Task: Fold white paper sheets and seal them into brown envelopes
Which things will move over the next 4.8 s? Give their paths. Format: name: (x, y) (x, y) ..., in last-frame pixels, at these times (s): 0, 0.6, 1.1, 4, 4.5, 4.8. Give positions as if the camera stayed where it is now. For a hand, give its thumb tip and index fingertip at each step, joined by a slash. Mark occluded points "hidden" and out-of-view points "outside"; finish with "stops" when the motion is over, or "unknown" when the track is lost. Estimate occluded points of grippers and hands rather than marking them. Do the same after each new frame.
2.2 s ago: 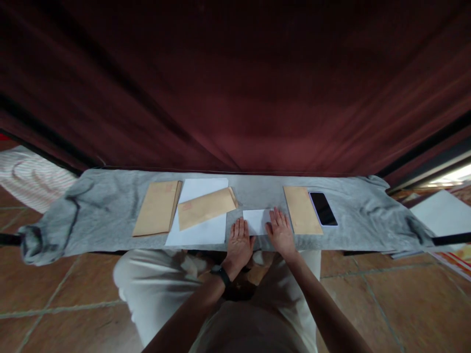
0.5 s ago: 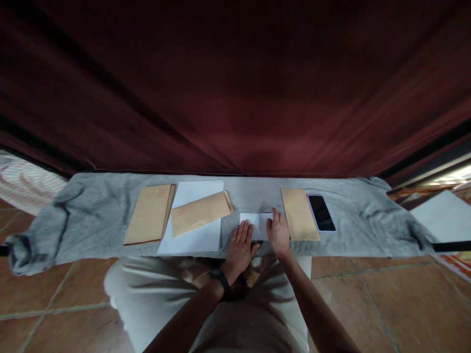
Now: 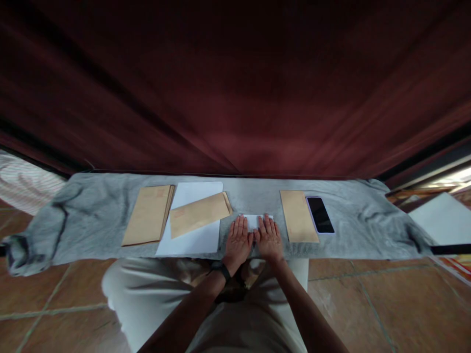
brown envelope: (199, 214) (201, 212) (205, 212) hidden (241, 256) (236, 253)
left hand: (249, 235)/(247, 219) (221, 225)/(214, 197) (220, 228)/(216, 196) (188, 253)/(192, 235) (224, 268)/(233, 234) (227, 264)/(245, 237)

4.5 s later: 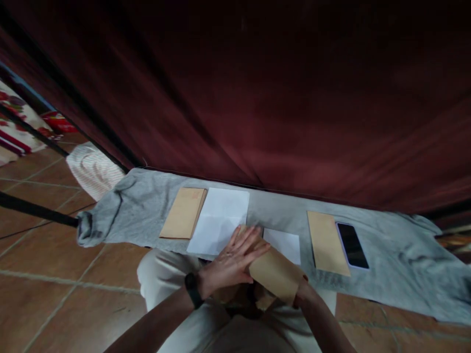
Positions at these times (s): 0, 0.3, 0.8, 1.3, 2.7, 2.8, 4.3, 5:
folded white paper: (283, 245) (283, 245) (283, 245) (286, 243) (288, 249) (289, 249) (292, 246) (296, 246)
brown envelope: (271, 270) (265, 265) (246, 242) (234, 234) (235, 234) (236, 234) (255, 241) (258, 242)
left hand: (251, 278)/(265, 246) (254, 276)/(275, 251) (242, 253)/(253, 228) (228, 245)/(237, 221) (230, 248)/(240, 221) (230, 247)/(240, 221) (248, 253)/(260, 227) (251, 254)/(263, 228)

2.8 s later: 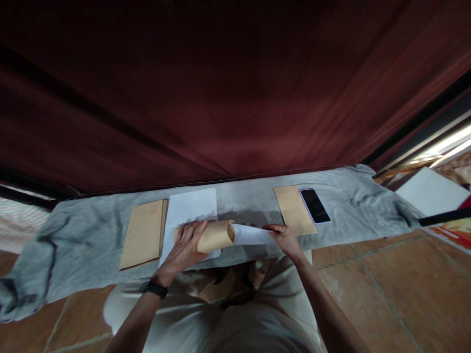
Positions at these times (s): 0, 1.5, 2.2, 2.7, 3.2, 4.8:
brown envelope: (207, 236) (228, 236) (230, 236) (234, 228) (245, 222) (245, 218)
left hand: (205, 251)/(206, 222) (224, 250)/(228, 222) (226, 250)/(230, 221) (227, 245)/(230, 218) (205, 245)/(198, 230) unknown
right hand: (269, 232)/(262, 231) (254, 235)/(251, 240) (256, 233)/(258, 236) (258, 231)/(258, 236) (265, 234)/(265, 236) (205, 256)/(198, 245)

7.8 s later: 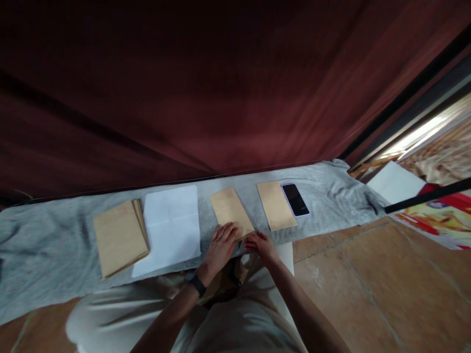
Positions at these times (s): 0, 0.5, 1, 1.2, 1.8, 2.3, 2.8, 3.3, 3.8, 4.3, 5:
left hand: (234, 241)/(242, 233) (231, 244)/(235, 240) (231, 249)/(237, 239) (239, 258)/(242, 242) (236, 259)/(235, 241) (250, 225)/(247, 211) (231, 206)/(230, 195) (240, 260)/(236, 240) (227, 256)/(226, 240) (228, 256)/(227, 240) (232, 238)/(223, 222)
right hand: (249, 233)/(250, 237) (252, 239)/(247, 235) (251, 233)/(248, 233) (244, 239)/(239, 233) (240, 254)/(236, 236) (239, 253)/(236, 239) (240, 252)/(236, 236) (240, 252)/(237, 236) (237, 254)/(236, 237) (247, 250)/(244, 234) (245, 243)/(243, 230)

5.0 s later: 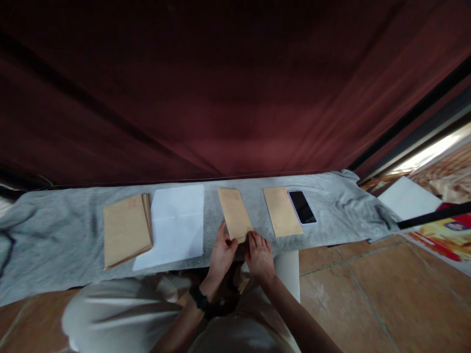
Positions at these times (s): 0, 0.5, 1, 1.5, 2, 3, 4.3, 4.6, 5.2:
left hand: (236, 239)/(228, 222) (237, 235)/(233, 229) (228, 239)/(224, 227) (239, 253)/(239, 239) (241, 263)/(236, 243) (242, 262)/(240, 242) (241, 268)/(242, 244) (243, 265)/(241, 244) (230, 244)/(228, 232)
right hand: (249, 247)/(247, 233) (244, 234)/(242, 240) (243, 250)/(238, 240) (242, 256)/(238, 239) (250, 253)/(248, 237) (244, 256)/(242, 241) (254, 256)/(250, 241) (255, 248)/(251, 237) (251, 234)/(253, 233)

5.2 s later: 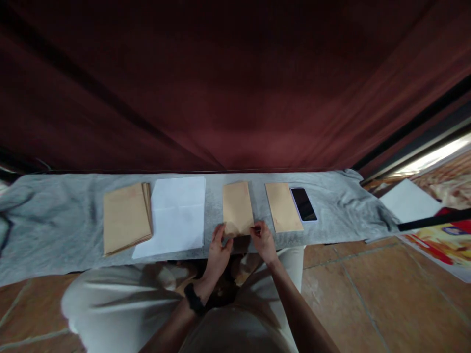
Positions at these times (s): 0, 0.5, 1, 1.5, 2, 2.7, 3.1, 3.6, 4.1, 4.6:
brown envelope: (238, 208) (247, 207) (282, 202) (283, 203) (283, 205) stops
left hand: (229, 238)/(228, 226) (243, 232)/(238, 224) (278, 222)/(277, 217) (278, 224)/(277, 220) (278, 227)/(276, 221) (261, 229)/(263, 221) (209, 243)/(197, 227) (199, 248)/(194, 236) (193, 244)/(200, 239) (188, 239)/(185, 247)
right hand: (251, 228)/(253, 227) (265, 227)/(267, 226) (301, 224)/(303, 222) (299, 232)/(298, 225) (299, 234)/(299, 227) (298, 238)/(299, 228) (253, 242)/(248, 231) (239, 242)/(233, 231) stops

